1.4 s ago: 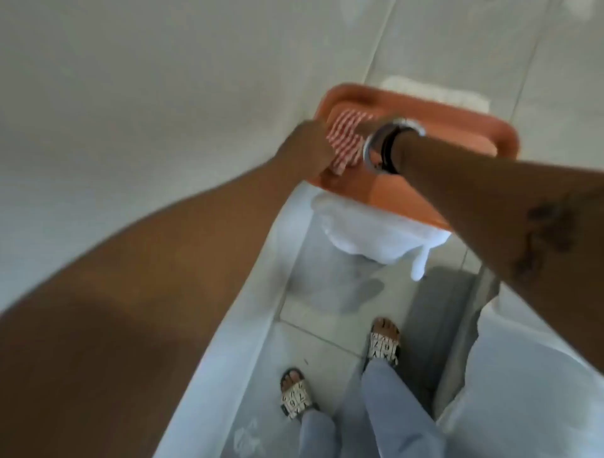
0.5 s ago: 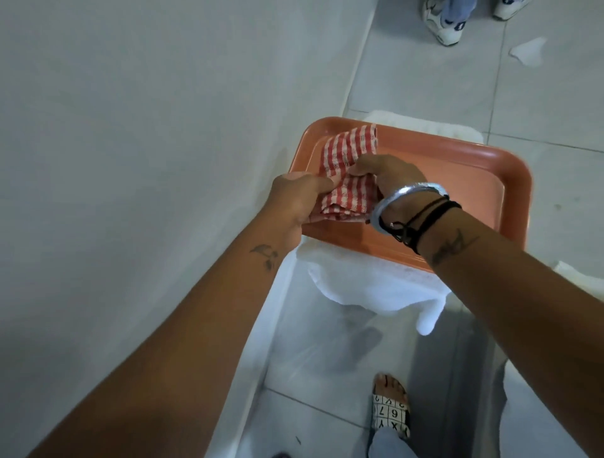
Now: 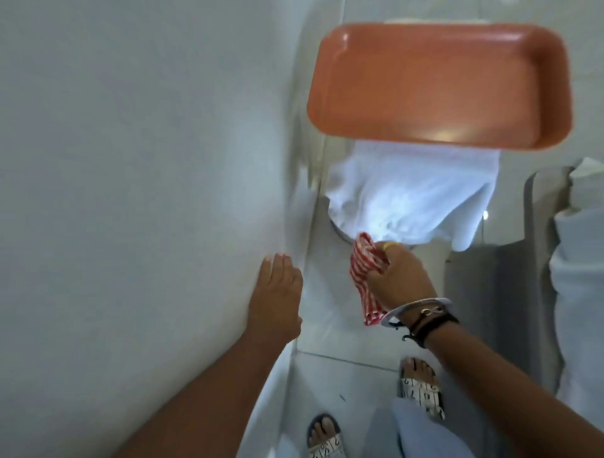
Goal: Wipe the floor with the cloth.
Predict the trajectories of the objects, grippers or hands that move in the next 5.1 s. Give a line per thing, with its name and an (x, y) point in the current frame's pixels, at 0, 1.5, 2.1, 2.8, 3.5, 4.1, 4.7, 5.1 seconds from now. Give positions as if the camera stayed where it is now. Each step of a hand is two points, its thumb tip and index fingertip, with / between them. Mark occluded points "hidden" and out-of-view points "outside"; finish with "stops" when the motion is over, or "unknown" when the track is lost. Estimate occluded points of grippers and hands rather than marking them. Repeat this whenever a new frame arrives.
red and white checkered cloth: (366, 274) (329, 265) (325, 277) (327, 273) (319, 322) (309, 349) (314, 345) (314, 338)
left hand: (301, 315)/(294, 264) (301, 278)/(303, 252) (304, 287)/(303, 262) (302, 298)/(301, 265) (297, 314)/(299, 263) (294, 294)/(301, 261) (290, 294)/(301, 262) (291, 298)/(301, 265)
right hand: (372, 268)/(369, 253) (314, 293)/(316, 263) (309, 305)/(307, 275) (308, 294)/(308, 270) (302, 355)/(300, 323) (314, 370)/(302, 355) (311, 379)/(307, 355) (309, 375)/(304, 343)

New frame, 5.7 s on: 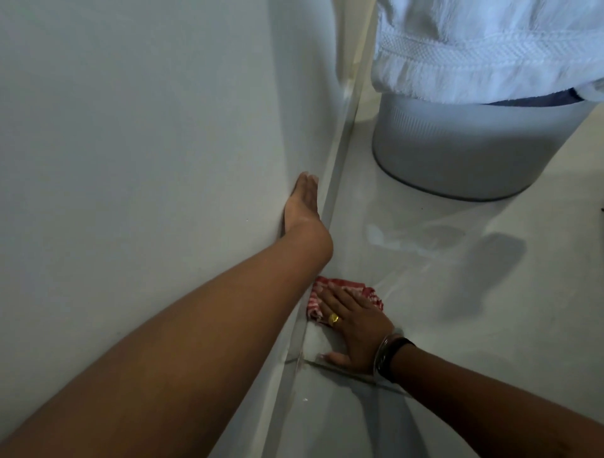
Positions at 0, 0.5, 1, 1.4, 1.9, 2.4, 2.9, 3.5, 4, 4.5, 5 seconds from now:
red and white checkered cloth: (343, 297) (359, 224) (336, 336) (354, 285) (359, 224) (348, 279) (361, 222) (327, 327) (359, 226) (314, 451) (359, 236)
left hand: (291, 256)/(315, 196) (309, 257)/(318, 197) (297, 261)/(316, 204) (308, 258)/(318, 204) (325, 252)/(323, 205) (304, 251)/(321, 194) (300, 273)/(317, 202) (298, 278)/(313, 208) (309, 285)/(316, 211) (294, 314)/(311, 213) (300, 275)/(313, 207)
right hand: (319, 352)/(317, 295) (325, 263)/(333, 217) (301, 414)/(307, 353) (307, 328)/(318, 275) (326, 259)/(332, 215) (325, 328)/(320, 278) (326, 258)/(333, 219) (333, 367)/(312, 329) (324, 259)/(331, 222) outside (326, 265)/(328, 232)

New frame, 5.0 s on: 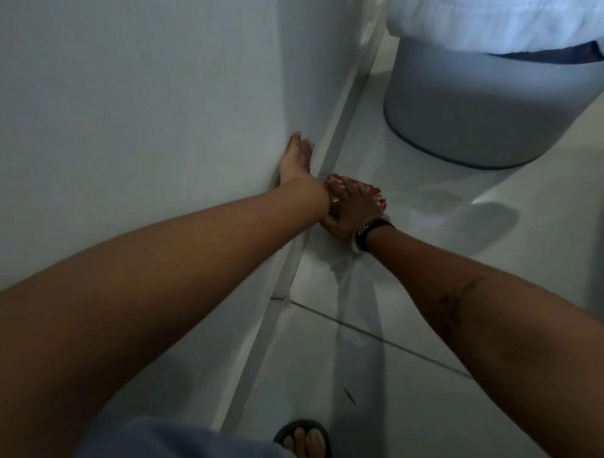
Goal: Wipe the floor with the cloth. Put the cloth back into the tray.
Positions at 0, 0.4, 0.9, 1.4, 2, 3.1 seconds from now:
red and white checkered cloth: (356, 193) (316, 301) (313, 266) (357, 176) (334, 248) hidden
left hand: (292, 222)/(312, 157) (282, 217)/(312, 159) (283, 216)/(310, 160) (294, 232)/(310, 166) (277, 235)/(305, 175) unknown
right hand: (320, 217)/(327, 186) (294, 356)/(288, 306) (315, 295)/(309, 272) (326, 197)/(338, 162) (324, 279)/(310, 247) unknown

